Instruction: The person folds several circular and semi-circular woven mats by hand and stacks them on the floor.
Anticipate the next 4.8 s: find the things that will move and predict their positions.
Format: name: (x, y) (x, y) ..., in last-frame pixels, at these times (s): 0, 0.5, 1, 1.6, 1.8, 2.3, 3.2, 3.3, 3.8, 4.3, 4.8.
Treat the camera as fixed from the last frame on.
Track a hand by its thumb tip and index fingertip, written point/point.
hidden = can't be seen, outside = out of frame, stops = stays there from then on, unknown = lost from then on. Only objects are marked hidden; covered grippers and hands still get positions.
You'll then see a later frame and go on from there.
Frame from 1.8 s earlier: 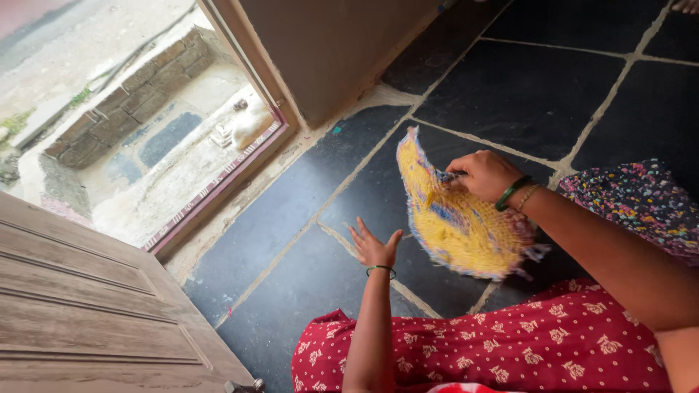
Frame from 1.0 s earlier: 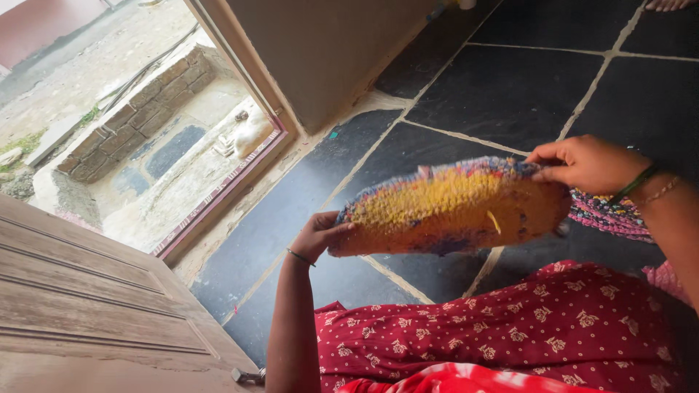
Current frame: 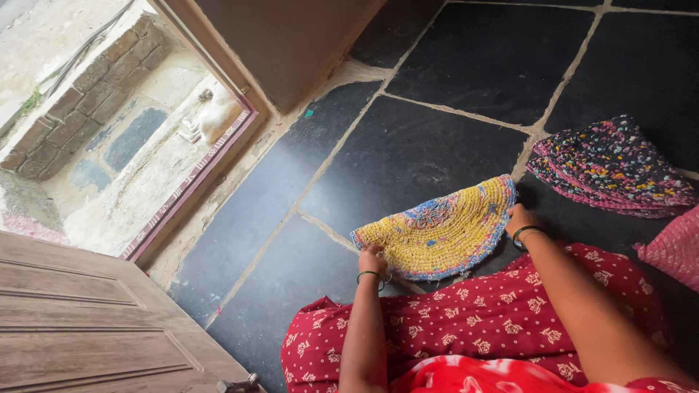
yellow and blue round woven mat: (439, 231) (437, 224) (424, 197) (419, 242) (423, 251) (434, 264) outside outside stops
dark multicoloured round woven mat: (607, 168) (607, 168) (607, 168) (607, 168) (607, 168) (607, 168) (607, 168) (607, 168) (601, 152) (599, 149) (466, 130)
left hand: (383, 254)/(383, 242) (449, 250)/(432, 217) (422, 216)/(409, 203) (395, 237)/(407, 254) (406, 249)/(401, 256) (430, 258)/(420, 232) (405, 247)/(385, 244) (404, 248)/(385, 244) (399, 250)/(387, 246) (401, 249)/(391, 245) (392, 237)/(392, 243)
right hand: (503, 221)/(508, 208) (492, 217)/(496, 213) (488, 178)/(491, 180) (430, 275)/(420, 269) (436, 285)/(427, 283) (460, 259)/(457, 226) (669, 238)/(698, 228) (620, 203)/(642, 198) (616, 180)/(622, 174) (646, 109)/(650, 107) (531, 85)/(521, 86)

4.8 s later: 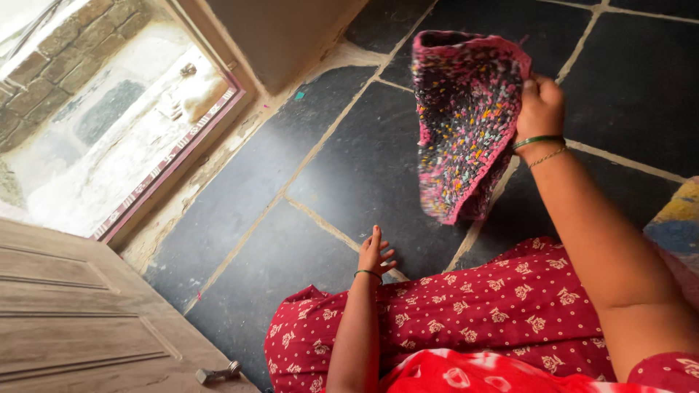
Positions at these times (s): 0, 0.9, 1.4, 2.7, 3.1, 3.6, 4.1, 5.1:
dark multicoloured round woven mat: (464, 122) (440, 208) (433, 218) (427, 187) (423, 193) (421, 197) (396, 197) (450, 172)
left hand: (378, 229)/(377, 235) (392, 243)/(387, 242) (380, 235)/(377, 237) (380, 237)/(372, 234) (374, 250)/(361, 245) (376, 249)/(366, 241) (364, 206)/(335, 195) (287, 176)/(289, 163)
right hand: (527, 82)/(517, 83) (469, 228)/(457, 221) (432, 263)/(433, 255) (496, 211)/(510, 192) (492, 200)/(511, 185) (486, 203)/(499, 206) (424, 159)/(416, 153) (580, 89)/(564, 87)

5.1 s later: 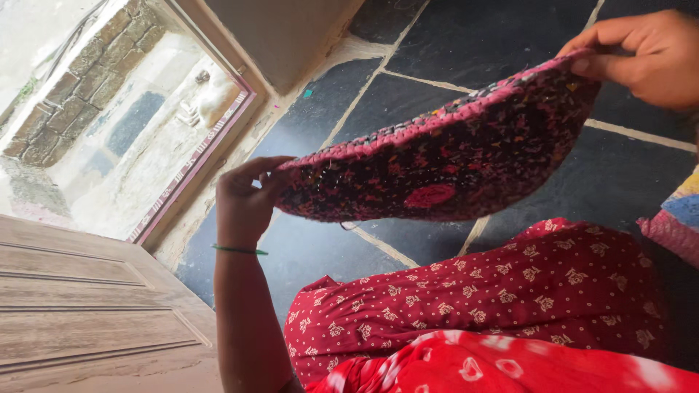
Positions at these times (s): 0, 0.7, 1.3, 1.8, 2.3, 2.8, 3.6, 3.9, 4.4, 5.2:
yellow and blue round woven mat: (684, 203) (684, 203) (684, 203) (684, 203) (684, 203) (684, 203) (684, 203) (684, 203) outside (522, 127)
dark multicoloured round woven mat: (437, 158) (437, 199) (441, 204) (443, 205) (452, 213) (448, 224) (493, 165) (640, 91) (620, 143) (620, 143)
left hand: (292, 173)/(293, 161) (367, 196)/(366, 192) (380, 232)/(363, 234) (400, 238)/(395, 241) (391, 217)/(410, 225) (408, 228)/(395, 226) (401, 232)/(397, 233) (403, 230)/(400, 232) (404, 229)/(401, 231) (402, 223)/(402, 225)
right hand: (573, 66)/(558, 66) (504, 154)/(497, 149) (504, 190)/(517, 191) (499, 183)/(510, 179) (454, 211)/(440, 201) (443, 241)/(443, 229) (513, 161)/(521, 138) (605, 140)/(600, 108) (662, 199)/outside (538, 151)/(551, 137)

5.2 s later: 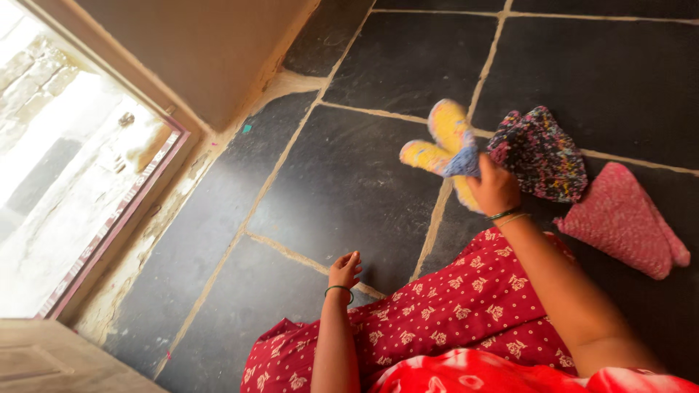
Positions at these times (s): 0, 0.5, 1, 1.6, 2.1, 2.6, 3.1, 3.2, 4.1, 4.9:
yellow and blue round woven mat: (450, 155) (389, 243) (370, 227) (390, 235) (387, 237) (366, 197) (365, 198) (365, 198) (378, 229) (375, 199)
left hand: (356, 253)/(356, 255) (354, 248)/(363, 260) (358, 251)/(353, 238) (422, 266)/(391, 244) (407, 248)/(404, 251) (294, 233)/(293, 232) (374, 263)/(359, 251) (377, 259)/(360, 244) (307, 220)/(243, 202) (247, 257)/(250, 246)
right hand: (469, 173)/(477, 160) (416, 235)/(424, 219) (412, 223)/(404, 212) (424, 220)/(421, 221) (411, 234)/(411, 232) (436, 165)/(434, 153) (442, 204)/(439, 191) (440, 206)/(438, 192) (367, 198)/(361, 189) (467, 153)/(459, 138)

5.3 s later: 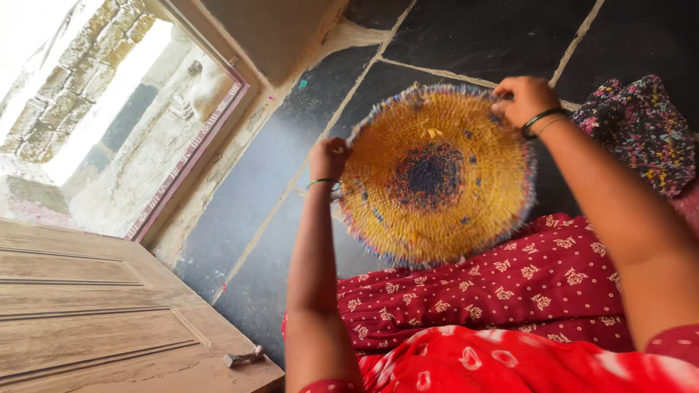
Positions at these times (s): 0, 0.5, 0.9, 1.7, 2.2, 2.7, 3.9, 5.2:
yellow and blue round woven mat: (433, 177) (438, 204) (442, 204) (446, 193) (417, 206) (412, 213) (696, 110) (560, 136)
pink round woven mat: (688, 207) (688, 207) (688, 207) (688, 207) (688, 207) (688, 207) (688, 207) (644, 166)
left hand: (348, 150)/(345, 149) (378, 225)/(378, 222) (384, 226)/(386, 214) (400, 202)/(404, 203) (403, 214)/(396, 202) (383, 217)/(366, 208) (391, 229)/(379, 217) (395, 222)/(386, 216)
right hand: (493, 108)/(496, 95) (508, 194)/(503, 188) (505, 189)/(524, 183) (488, 161)/(500, 151) (414, 237)/(410, 227) (444, 221)/(454, 199) (637, 154)/(648, 114) (638, 73)/(652, 58)

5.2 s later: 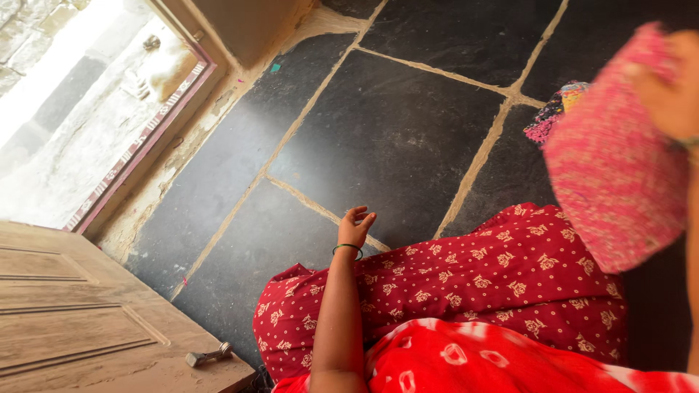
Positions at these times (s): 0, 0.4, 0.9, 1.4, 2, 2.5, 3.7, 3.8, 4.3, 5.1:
pink round woven mat: (617, 164) (413, 115) (416, 171) (408, 190) (413, 183) (412, 183) (403, 187) (398, 191) (392, 179) (423, 186)
left hand: (374, 215)/(365, 208) (351, 206)/(355, 211) (374, 216)/(355, 206) (397, 218)/(375, 190) (417, 221)/(389, 180) (399, 231)/(375, 202) (379, 204)/(378, 212) (386, 205)/(360, 203) (372, 148)/(378, 132) (340, 187)/(341, 183)
right hand: (615, 74)/(627, 61) (452, 129)/(435, 129) (476, 198)/(458, 194) (432, 228)/(429, 188) (431, 227)/(437, 185) (459, 183)/(480, 167) (418, 202)/(409, 193) (423, 183)/(413, 180) (444, 177)/(446, 164) (492, 142)/(484, 135)

